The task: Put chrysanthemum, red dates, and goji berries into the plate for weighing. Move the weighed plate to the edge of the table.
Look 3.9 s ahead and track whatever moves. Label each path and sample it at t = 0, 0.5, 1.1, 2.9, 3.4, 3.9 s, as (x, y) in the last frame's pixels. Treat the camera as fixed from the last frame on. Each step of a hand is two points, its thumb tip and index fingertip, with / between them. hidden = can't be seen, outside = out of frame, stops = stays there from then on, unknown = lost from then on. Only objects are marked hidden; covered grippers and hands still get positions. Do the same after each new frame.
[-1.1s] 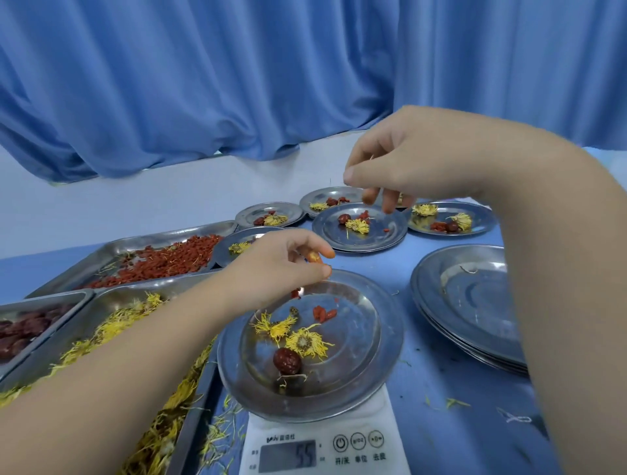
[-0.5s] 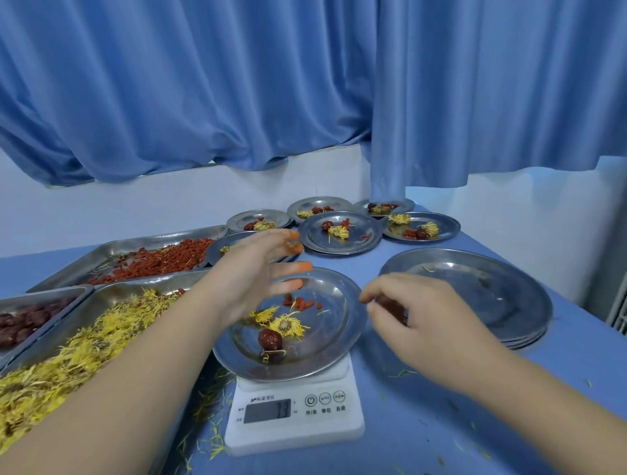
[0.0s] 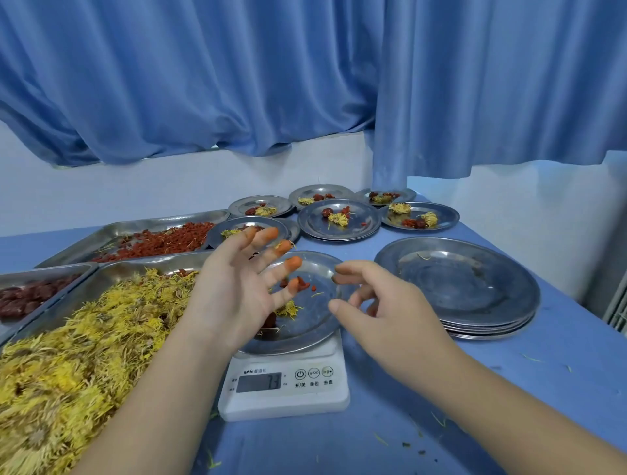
round steel plate with chrysanthemum, red date and goji berries: (285, 303) (285, 303) (285, 303) hidden (404, 202) (402, 205)
left hand: (261, 229)/(282, 235) (235, 231)/(269, 240) (198, 230)/(241, 233) (221, 248)/(276, 230) (205, 241)/(267, 223) (220, 247)/(270, 227)
right hand: (331, 300)/(329, 268) (285, 277)/(277, 270) (316, 270)/(301, 273) unknown

